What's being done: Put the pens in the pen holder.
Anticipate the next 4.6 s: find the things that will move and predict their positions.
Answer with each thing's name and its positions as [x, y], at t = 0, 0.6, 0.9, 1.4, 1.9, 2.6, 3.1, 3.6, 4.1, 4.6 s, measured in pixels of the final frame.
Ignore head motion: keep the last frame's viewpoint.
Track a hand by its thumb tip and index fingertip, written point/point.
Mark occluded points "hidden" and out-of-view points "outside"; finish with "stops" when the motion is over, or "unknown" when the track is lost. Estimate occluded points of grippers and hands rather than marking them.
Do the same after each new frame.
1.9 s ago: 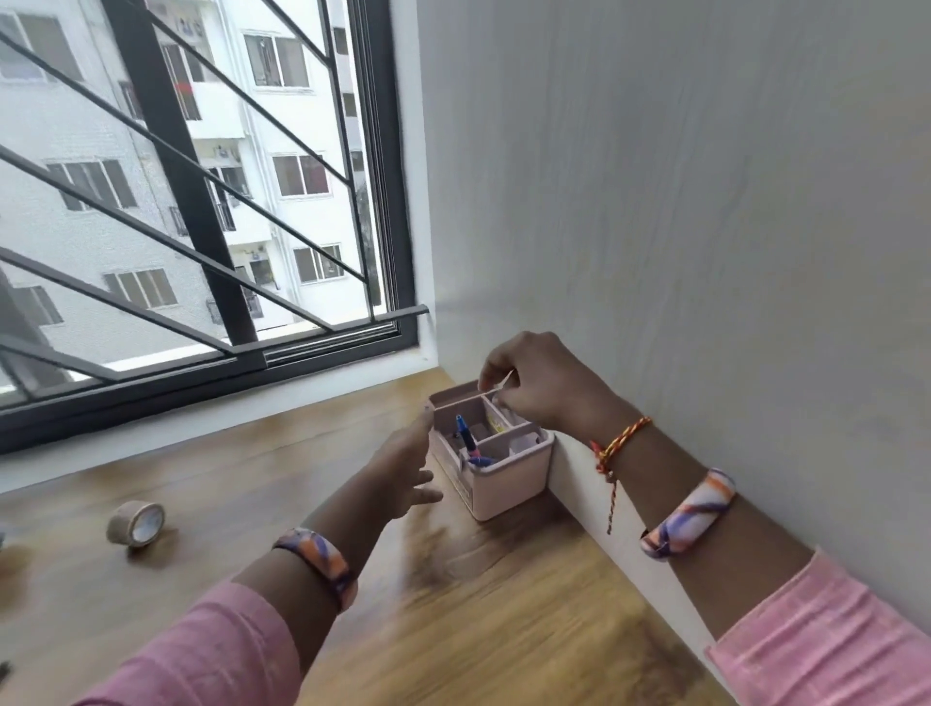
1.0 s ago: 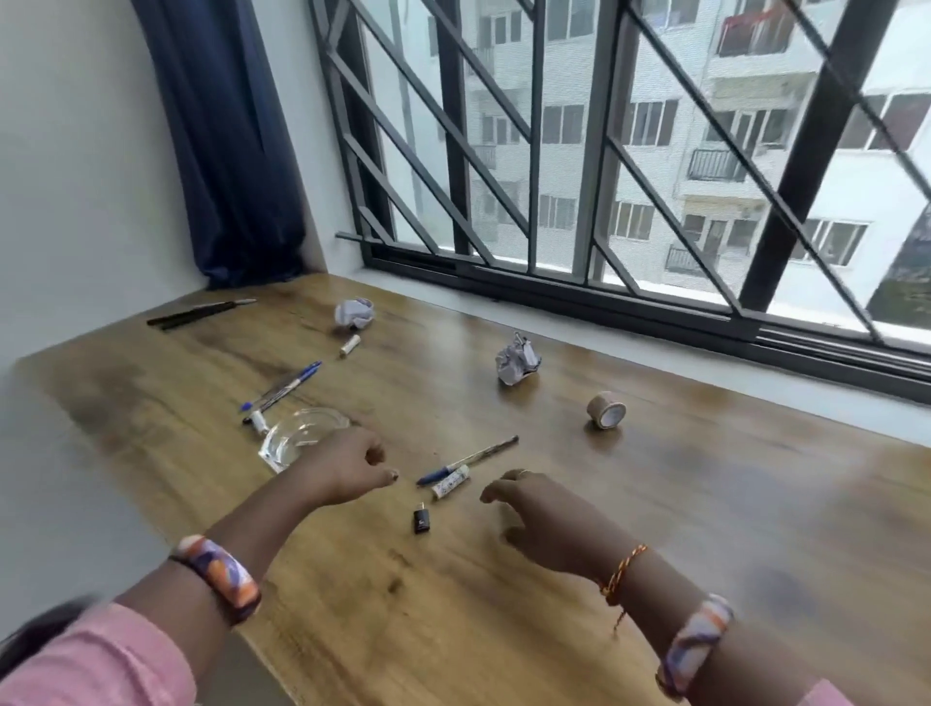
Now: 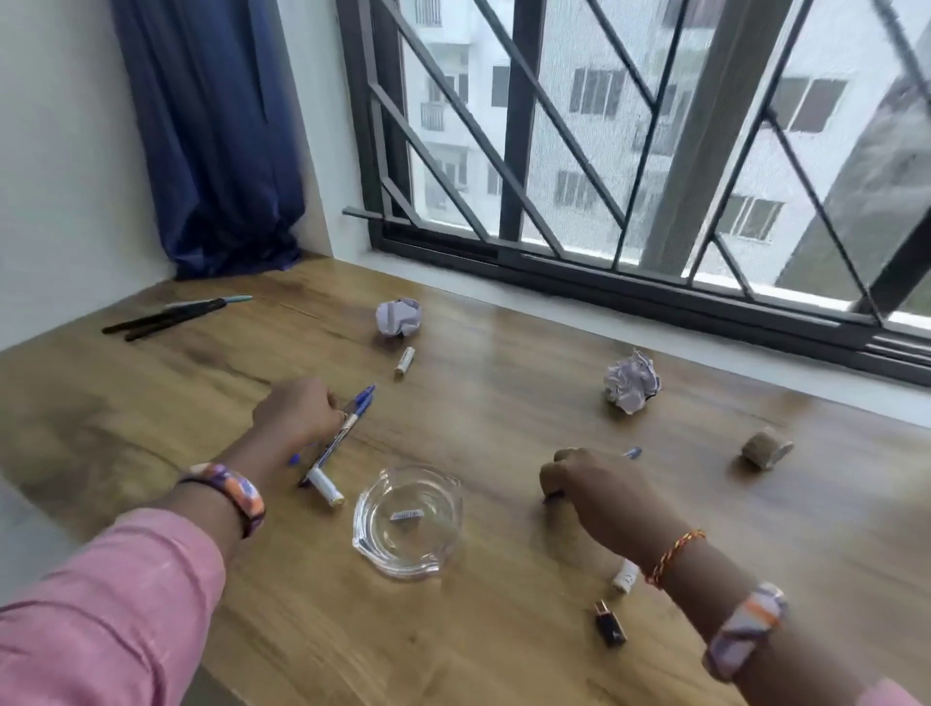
clear ballpoint pen with blue cap: [594, 473] [601, 429] [871, 412] hidden outside hidden hidden hidden hidden hidden
white ballpoint pen with blue cap: [329, 426] [373, 377] [711, 384] outside outside hidden hidden hidden hidden hidden
blue ballpoint pen: [336, 440] [336, 440] [336, 440] hidden hidden hidden [348, 420] [336, 363] [346, 338] [666, 301]
light teal pen: [212, 301] [212, 301] [212, 301] [212, 301] [212, 301] [212, 301] [212, 301] [202, 298] [312, 263] [583, 281]
left hand: [338, 408]/[332, 415] [393, 359]/[386, 359] [723, 370]/[725, 364] outside outside [458, 384]/[456, 379] [193, 372]/[188, 370] [232, 300]/[249, 285] [299, 270]/[315, 262] [601, 259]/[611, 241]
right hand: [575, 481]/[547, 484] [593, 425]/[570, 416] [866, 427]/[841, 351] unknown

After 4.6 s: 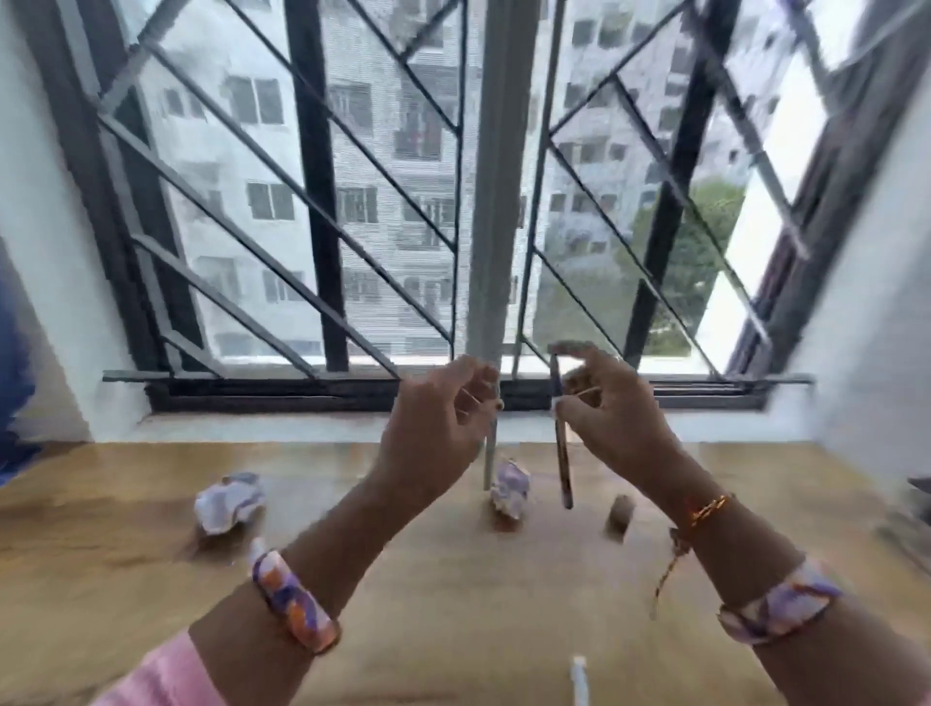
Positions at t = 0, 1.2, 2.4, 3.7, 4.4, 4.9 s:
blue ballpoint pen: [561, 434] outside hidden hidden hidden hidden
light teal pen: [490, 437] outside hidden hidden hidden hidden
black marker pen: hidden hidden outside [462, 408] outside outside
black marker pen with blue clip: outside outside outside [584, 435] outside outside
left hand: [490, 404]/[496, 387] outside outside [480, 426]/[485, 422] outside outside/[921, 441]
right hand: [559, 401]/[541, 352] outside outside [603, 418]/[595, 404] outside outside

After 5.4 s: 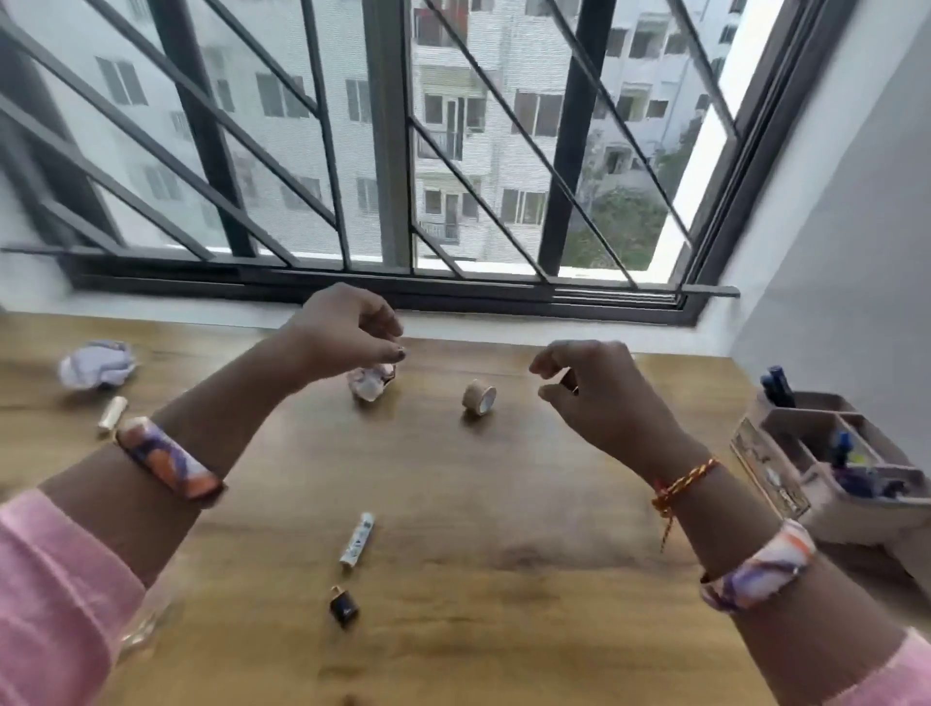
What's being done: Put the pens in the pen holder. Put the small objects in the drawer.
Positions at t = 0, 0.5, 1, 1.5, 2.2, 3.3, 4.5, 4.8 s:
white battery: [356, 540] [344, 524] [102, 543] [84, 610] stops
white battery: hidden outside outside [24, 552] [110, 592] stops
white battery: [112, 415] [112, 415] [112, 415] [112, 415] hidden [123, 580] [104, 585] [104, 585]
left hand: [399, 355]/[403, 340] [128, 450]/[122, 437] outside [13, 569]/[19, 558] [97, 429]/[110, 413] [54, 597]/[91, 599] outside outside
right hand: [544, 386]/[531, 371] [327, 535]/[318, 516] [102, 551]/[54, 542] [102, 562]/[87, 554] [182, 531]/[163, 519] [227, 528]/[226, 520] outside outside

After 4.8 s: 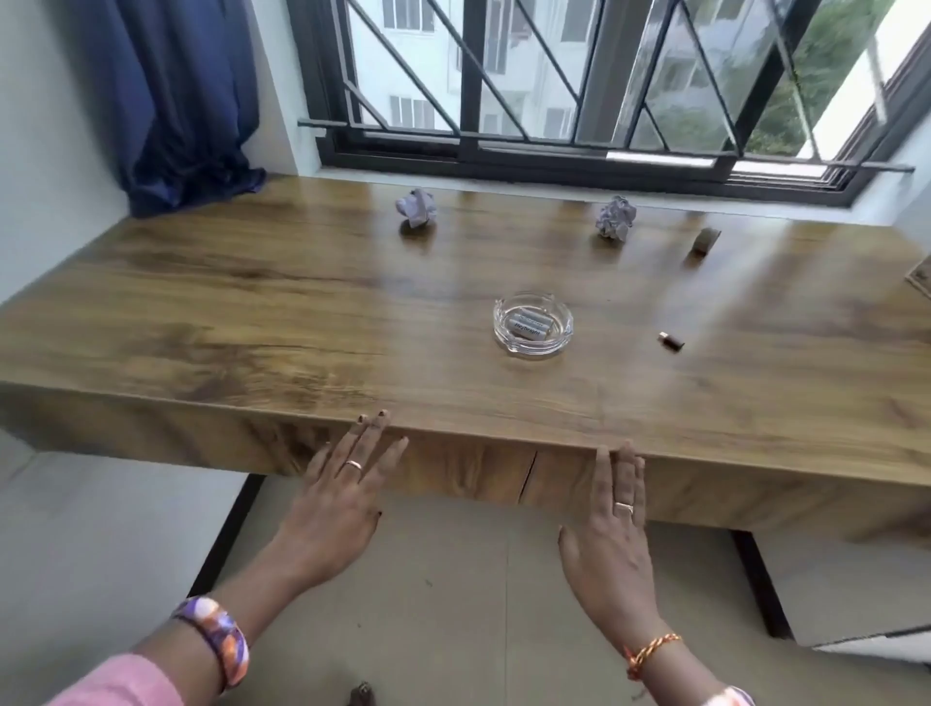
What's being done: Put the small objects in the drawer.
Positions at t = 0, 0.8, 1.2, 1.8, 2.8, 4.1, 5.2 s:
wooden desk drawer: [276, 441] [253, 441] [269, 455] [288, 460] [243, 483] [114, 684] [263, 519]
left hand: [367, 538]/[395, 454] [219, 461]/[215, 460] [167, 465]/[221, 477] [163, 463]/[209, 459] [322, 549]/[308, 533] outside [643, 513]/[614, 483]
right hand: [569, 532]/[599, 445] [489, 490]/[462, 478] [485, 491]/[465, 484] [470, 501]/[446, 482] [443, 579]/[421, 532] outside [735, 497]/[700, 491]

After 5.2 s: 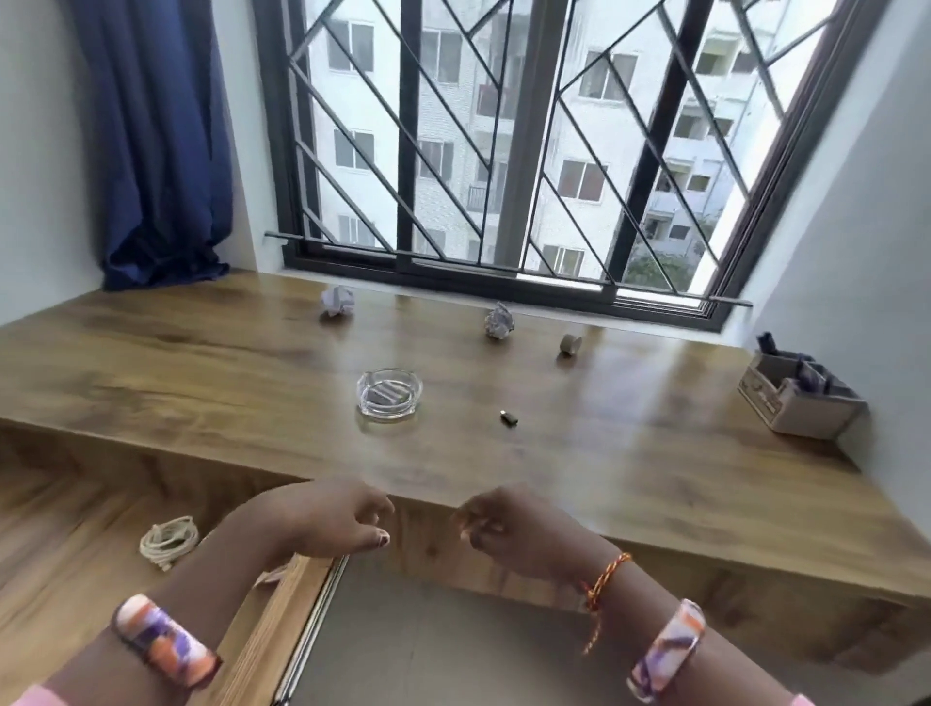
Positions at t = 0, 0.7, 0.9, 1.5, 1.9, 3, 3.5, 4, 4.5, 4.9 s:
round clear glass dish: [388, 393] [388, 393] [388, 393] [388, 393] [388, 393] [388, 393] [383, 413] [273, 503] [137, 705] [224, 633]
brown tape roll: [570, 345] [570, 345] [570, 345] [567, 349] [565, 351] [519, 377] [500, 388] stops
left hand: [389, 531]/[390, 513] [470, 388]/[480, 371] [474, 392]/[482, 359] [476, 388]/[485, 365] [482, 396]/[480, 381] [472, 399]/[462, 390] [403, 431]/[407, 374] [313, 526]/[289, 442] [206, 704]/[153, 640] [257, 612]/[225, 597]
right hand: [469, 523]/[451, 521] [513, 401]/[501, 430] [513, 389]/[503, 417] [556, 356]/[558, 322] [561, 355]/[560, 338] [536, 380]/[520, 369] [519, 404]/[506, 377] [504, 466]/[500, 457] [437, 498]/[436, 461] [437, 500]/[437, 460]

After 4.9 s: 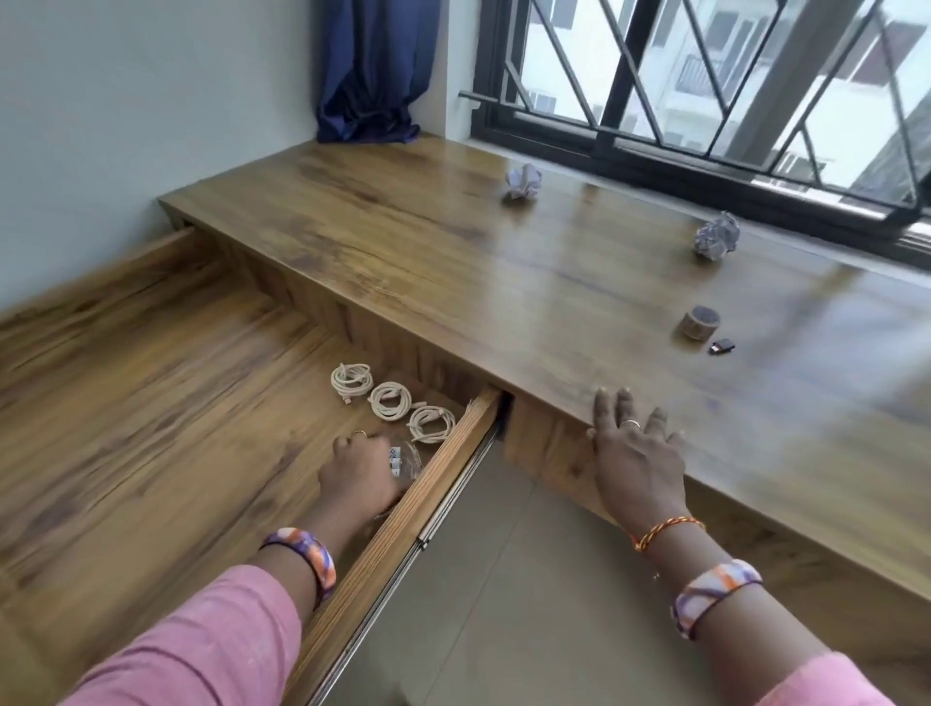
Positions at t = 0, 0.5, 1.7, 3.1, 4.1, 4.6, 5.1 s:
brown tape roll: [700, 323] [700, 323] [401, 338] [313, 609] hidden hidden [279, 627]
small black adapter: [722, 346] [722, 346] hidden [353, 560] hidden hidden [303, 591]
wooden desk drawer: [196, 444] [196, 444] [196, 444] [196, 444] [196, 444] [196, 444] [203, 473]
left hand: [412, 468]/[387, 445] [500, 326]/[487, 328] [411, 349]/[407, 320] [301, 618]/[306, 602] [521, 373]/[520, 354] [37, 572]/[15, 541] outside
right hand: [599, 428]/[608, 386] [610, 452]/[602, 432] [522, 369]/[511, 373] [335, 553]/[335, 551] [552, 381]/[537, 393] [152, 630]/[125, 624] outside

